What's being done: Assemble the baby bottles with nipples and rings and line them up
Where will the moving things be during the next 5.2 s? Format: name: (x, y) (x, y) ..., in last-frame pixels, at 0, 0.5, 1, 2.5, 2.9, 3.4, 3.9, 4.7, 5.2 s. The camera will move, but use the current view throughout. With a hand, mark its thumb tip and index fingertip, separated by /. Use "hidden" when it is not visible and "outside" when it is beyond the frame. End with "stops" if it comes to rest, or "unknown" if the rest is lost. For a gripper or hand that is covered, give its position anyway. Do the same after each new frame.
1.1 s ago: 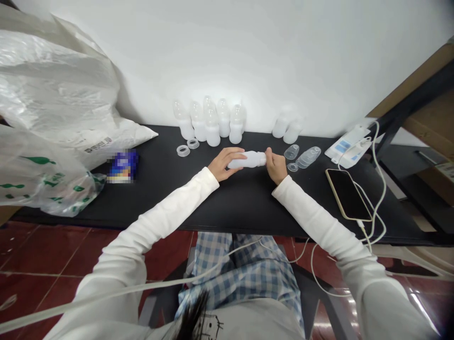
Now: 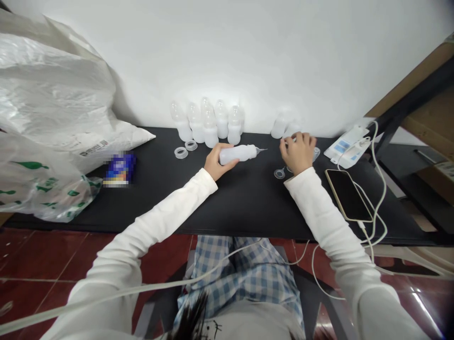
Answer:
translucent white baby bottle: (235, 154) (227, 151) (232, 160) (222, 132) (222, 136) stops
white screw ring with nipple: (253, 151) (244, 149) (251, 160) (221, 120) stops
clear bottle cap: (284, 147) (277, 142) (260, 160) (221, 110) stops
white screw ring: (181, 152) (181, 152) (181, 152) (181, 152) (181, 152) (229, 166) (245, 149) (247, 153) (247, 152)
clear silicone nipple: (279, 174) (279, 174) hidden hidden (276, 169) (266, 158) (259, 154) (248, 156) (248, 156)
left hand: (238, 160)/(232, 149) (226, 144)/(221, 149) (230, 144)/(229, 159) (227, 144)/(219, 143) (207, 151)/(204, 147) (234, 169)/(231, 161) (240, 147)/(245, 147) (250, 152)/(244, 151) (251, 151)/(244, 153)
right hand: (279, 141)/(280, 146) (281, 137)/(280, 137) (254, 162)/(254, 155) (275, 173)/(277, 174) (271, 168)/(277, 166) (264, 156)/(264, 155) (263, 149)/(258, 149) (247, 151)/(248, 151) (247, 152)/(248, 152)

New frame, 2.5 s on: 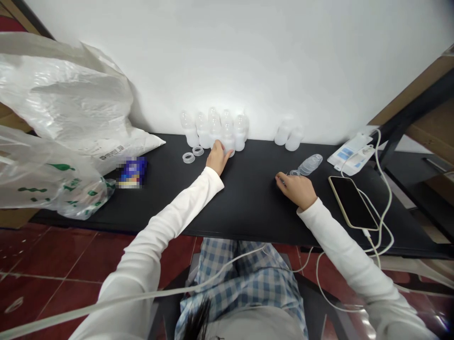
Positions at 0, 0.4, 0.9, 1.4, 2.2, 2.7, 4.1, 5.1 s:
white screw ring: (188, 158) (188, 158) (234, 171) (249, 155) (251, 159) (251, 158) (253, 159) (272, 150)
clear silicone nipple: hidden (279, 175) (270, 164) (263, 160) (252, 162) (252, 162) (253, 162) (276, 154)
left hand: (232, 150)/(225, 149) (213, 157)/(210, 152) (238, 174)/(235, 167) (245, 153)/(249, 153) (253, 158)/(248, 157) (255, 157)/(248, 159) (255, 159)/(248, 161) (261, 149)/(263, 146)
right hand: (278, 179)/(280, 180) (275, 174)/(280, 172) (268, 162)/(267, 161) (266, 156)/(262, 155) (251, 157)/(252, 157) (251, 158)/(252, 158) (250, 159)/(255, 157) (277, 144)/(274, 149)

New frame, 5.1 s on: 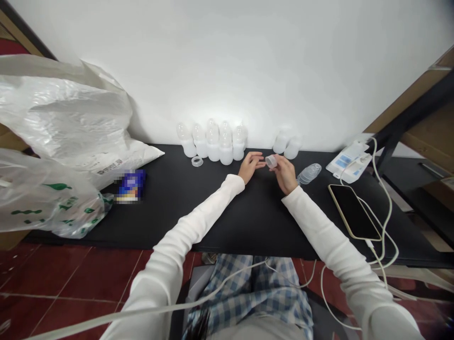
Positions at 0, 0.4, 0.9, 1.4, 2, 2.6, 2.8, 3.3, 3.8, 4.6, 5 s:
translucent white baby bottle: (280, 143) (281, 142) (270, 150) (236, 179) (248, 178) (247, 176) (238, 170) (236, 174) (231, 178) (238, 183) (242, 178)
white screw ring: (270, 161) (289, 157) (287, 156) (254, 175) (264, 177) (263, 174) (254, 165) (253, 170) (248, 171) (250, 177) (230, 166)
clear silicone nipple: (275, 164) hidden hidden hidden hidden hidden (263, 162) (262, 167) hidden hidden hidden
clear bottle cap: hidden hidden hidden hidden hidden hidden hidden (291, 156) (255, 168) hidden hidden
left hand: (260, 158)/(262, 155) (285, 147)/(274, 141) (274, 157)/(266, 151) (236, 174)/(234, 177) (248, 186)/(249, 175) (251, 184)/(249, 170) (243, 176)/(237, 165) (238, 173)/(236, 168) (233, 164)/(240, 184) (241, 169)/(246, 180) (244, 184)/(243, 169)
right hand: (275, 154)/(273, 158) (298, 150)/(298, 159) (294, 153)/(294, 155) (257, 179)/(257, 173) (264, 164)/(267, 181) (265, 167)/(265, 175) (292, 154)/(294, 154) (293, 153)/(292, 148) (250, 166)/(250, 165) (247, 162)/(252, 171) (247, 151)/(252, 170)

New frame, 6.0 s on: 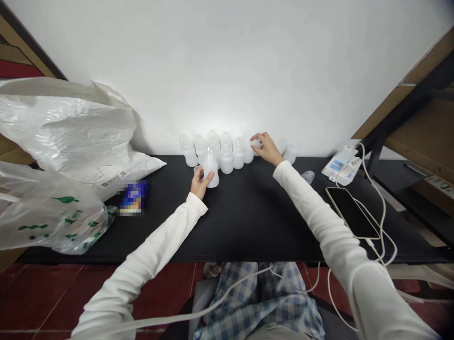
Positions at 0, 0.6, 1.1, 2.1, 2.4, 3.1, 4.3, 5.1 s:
translucent white baby bottle: (211, 174) (227, 180) (216, 172) (215, 168) stops
baby bottle with nipple: (249, 152) (266, 157) (266, 157) (259, 176) (245, 183) (250, 190) (241, 172) (228, 170)
clear bottle cap: hidden hidden hidden (279, 165) (270, 180) hidden (241, 155) (227, 152)
white screw ring: (196, 169) (196, 169) (196, 169) (196, 169) (196, 169) (196, 169) (201, 171) (241, 196)
left hand: (214, 173)/(210, 167) (234, 185)/(228, 169) (223, 176)/(210, 169) (255, 183)/(257, 167) (247, 191)/(244, 170) (251, 188)/(242, 183) (203, 176)/(205, 166) (244, 196)/(240, 192)
right hand: (252, 147)/(250, 141) (236, 167)/(235, 165) (280, 161)/(279, 154) (283, 159)/(278, 158) (265, 178)/(265, 173) (257, 177)/(259, 189) (233, 178)/(245, 163) (292, 189)/(291, 186)

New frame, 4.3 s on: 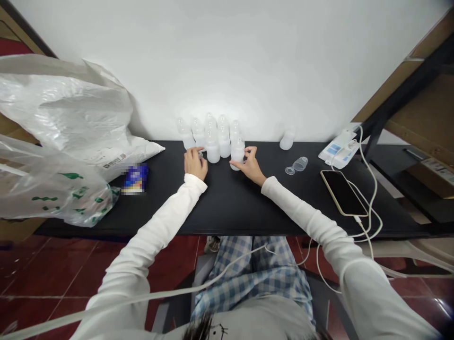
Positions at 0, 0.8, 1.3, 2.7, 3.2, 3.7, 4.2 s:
baby bottle with nipple: (237, 155) (225, 154) stops
clear bottle cap: (238, 138) (224, 136) stops
white screw ring: (199, 155) (237, 177) (254, 158) (256, 161) stops
clear silicone nipple: (289, 170) (289, 172) (262, 167) (258, 164) stops
left hand: (201, 160)/(202, 150) (241, 178)/(237, 175) (249, 153)/(249, 156) (258, 161)/(254, 158) (256, 164)/(251, 160) stops
right hand: (230, 161)/(242, 147) (288, 173)/(287, 170) (262, 166)/(262, 164) (255, 158)/(258, 157) (254, 163)/(251, 157) stops

